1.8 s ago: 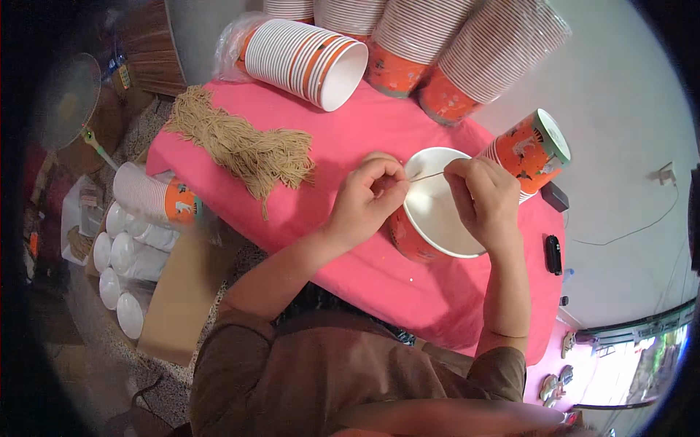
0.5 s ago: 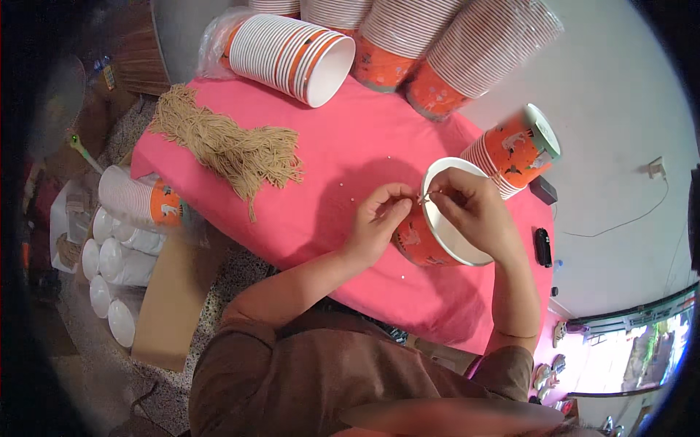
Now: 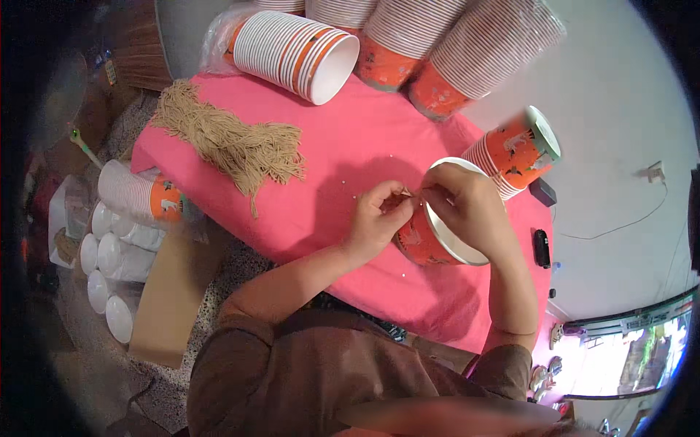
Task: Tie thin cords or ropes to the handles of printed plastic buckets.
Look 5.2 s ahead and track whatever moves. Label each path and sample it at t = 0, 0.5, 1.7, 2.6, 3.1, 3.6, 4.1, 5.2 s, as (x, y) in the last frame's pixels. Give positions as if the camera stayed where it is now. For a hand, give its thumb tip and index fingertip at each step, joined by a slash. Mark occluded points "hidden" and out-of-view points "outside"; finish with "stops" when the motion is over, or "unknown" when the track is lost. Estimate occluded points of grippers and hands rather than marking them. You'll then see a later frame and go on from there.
orange printed bucket: (440, 224) (440, 226) (461, 219) (453, 202) (451, 183) (548, 117) (538, 128) (525, 143)
thin tan cord: (413, 196) (414, 195) hidden (468, 205) (462, 161) (556, 156) (541, 155) (524, 169)
left hand: (410, 204)/(413, 196) (416, 201)/(417, 196) (419, 204)/(421, 195) (430, 162)/(436, 160) (410, 129)/(419, 122) (382, 159)/(388, 158) (382, 164)/(387, 164) (384, 168)/(388, 168)
right hand: (432, 196)/(434, 187) (428, 189)/(430, 182) (415, 210)/(422, 200) (491, 257)/(505, 243) (479, 253)/(501, 223) (606, 123)/(596, 144) (584, 126)/(574, 147) (566, 145)/(555, 167)

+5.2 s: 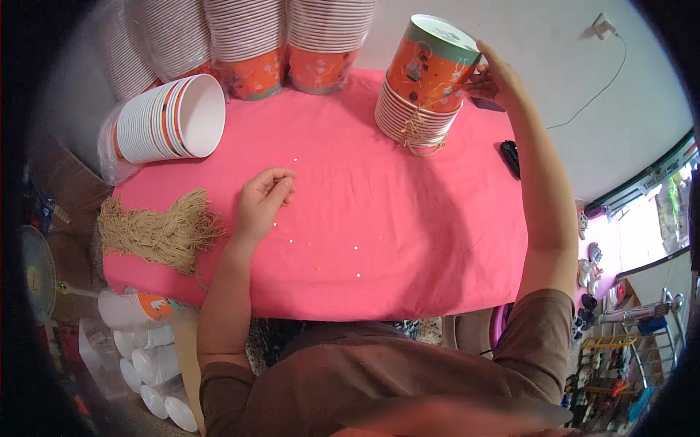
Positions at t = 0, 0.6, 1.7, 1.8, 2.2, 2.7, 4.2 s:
orange printed bucket: (201, 116) (201, 116) (201, 116) (201, 116) (201, 116) (201, 116) (269, 163)
left hand: (288, 180)/(294, 176) (288, 182)/(294, 178) (297, 187)/(304, 183) (295, 186)/(302, 182) (296, 183)/(304, 179) (297, 184)/(304, 177) (273, 196)/(222, 151)
right hand: (480, 41)/(481, 71) (478, 41)/(476, 70) (480, 43)/(478, 75) (482, 42)/(478, 75) (466, 113)/(468, 122) (396, 161)/(397, 161) (305, 156)/(305, 157)

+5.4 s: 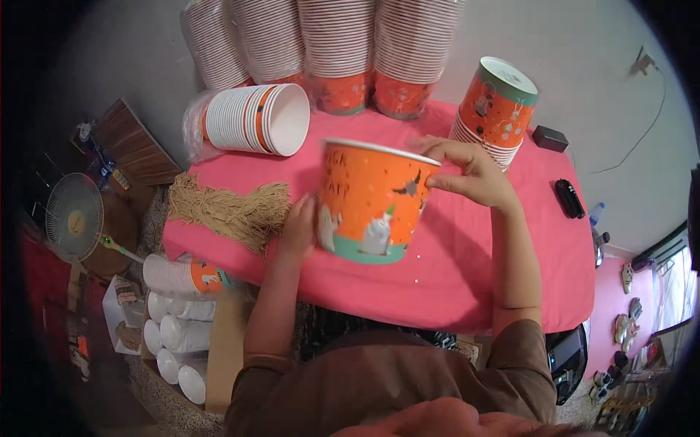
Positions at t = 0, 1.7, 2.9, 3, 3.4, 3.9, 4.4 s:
orange printed bucket: (372, 201) (405, 179) (390, 179) (391, 179) (395, 179) (401, 177) (411, 180)
thin tan cord: hidden hidden (316, 229) (318, 228) (317, 223) (319, 225) (382, 211)
left hand: (286, 203)/(317, 203) (300, 232)/(298, 229) (375, 227)/(371, 224) (382, 227)/(378, 223) (385, 220)/(380, 218) (391, 220)/(383, 222) (330, 232)/(338, 223)
right hand: (430, 184)/(422, 168) (424, 210)/(421, 201) (411, 204)/(410, 191) (410, 200)/(409, 192) (409, 202)/(404, 200) (404, 208)/(400, 207) (560, 156)/(562, 154)

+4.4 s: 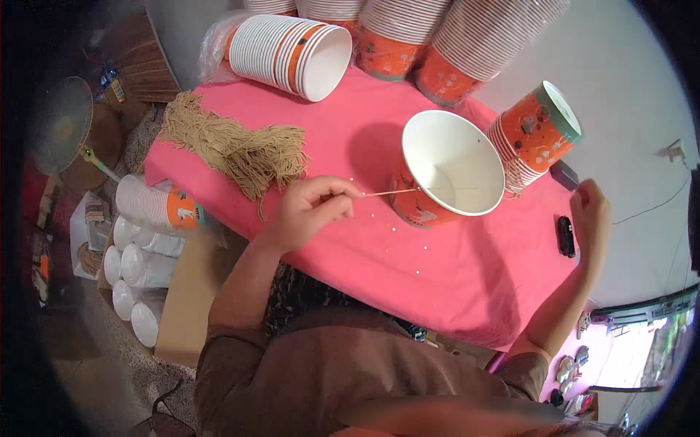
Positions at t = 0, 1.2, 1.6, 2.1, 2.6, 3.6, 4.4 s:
thin tan cord: (402, 191) (418, 180) (405, 181) (410, 186) (410, 185) (398, 188) (399, 189)
left hand: (342, 200)/(353, 192) (422, 194)/(427, 190) (389, 166)/(403, 173) (390, 169)/(402, 170) (384, 186)/(389, 183) (394, 192)/(393, 188) (387, 181)/(390, 181)
right hand: (581, 194)/(582, 193) (427, 173)/(428, 171) (428, 192)/(425, 181) (436, 192)/(435, 192) (440, 194)/(444, 184) (406, 184)/(413, 189) (410, 200)/(407, 184)

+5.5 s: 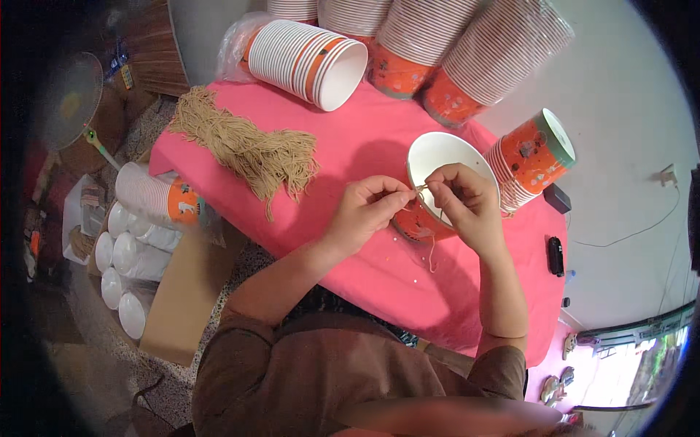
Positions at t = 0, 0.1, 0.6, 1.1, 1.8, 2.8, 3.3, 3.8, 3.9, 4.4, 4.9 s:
orange printed bucket: (443, 184) (441, 184) (439, 186) (442, 184) (445, 184) (452, 186) (457, 185) (468, 187) (470, 187) (474, 181) (479, 181)
thin tan cord: (422, 191) (421, 191) (427, 188) (428, 194) (426, 209) (402, 239) (400, 228) (404, 236) (405, 236) (406, 220) (456, 216)
left hand: (404, 195)/(411, 194) (403, 197)/(410, 196) (403, 200)/(409, 201) (422, 200)/(425, 190) (411, 215)/(412, 208) (423, 203)/(421, 198) (417, 197)/(416, 187) (426, 199)/(426, 195) (427, 198)/(428, 196) (429, 188)/(425, 182) (459, 242)/(476, 210)
right hand: (433, 186)/(431, 183) (434, 186)/(432, 183) (447, 178)/(446, 182) (438, 189)/(432, 185) (443, 218)/(442, 216) (382, 313)/(377, 303) (384, 303)/(385, 292) (380, 311)/(377, 296) (378, 311)/(375, 297) (377, 299)/(376, 289) (489, 249)/(493, 231)

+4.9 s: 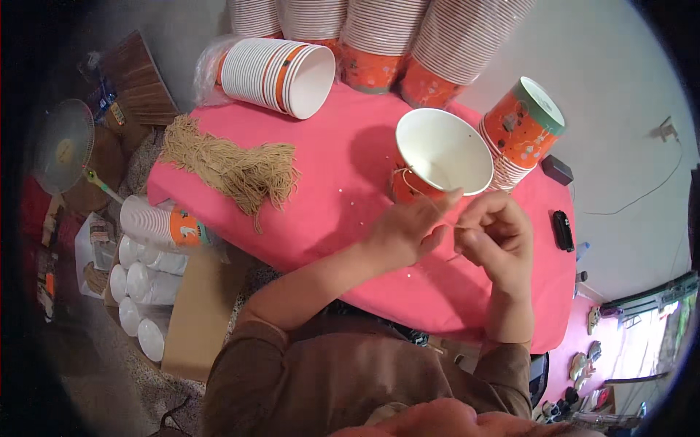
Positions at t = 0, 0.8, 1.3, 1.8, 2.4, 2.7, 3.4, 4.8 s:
orange printed bucket: (440, 158) (440, 158) (440, 158) (440, 158) (440, 158) (439, 159) (429, 146) (450, 149)
thin tan cord: (432, 204) (422, 186) (423, 182) (436, 178) (413, 167) (403, 152) (402, 155) (442, 162)
left hand: (445, 230)/(457, 195) (421, 225)/(434, 225) (418, 234)/(430, 223) (406, 239)/(410, 236) (398, 221)/(399, 226) (416, 224)/(413, 214) (412, 240)/(401, 244) (399, 223)/(408, 219)
right hand: (464, 235)/(467, 215) (470, 209)/(461, 197) (471, 194)/(463, 182) (476, 184)/(469, 174) (457, 197)/(463, 162) (423, 233)/(415, 200) (427, 242)/(429, 233) (436, 213)/(443, 212)

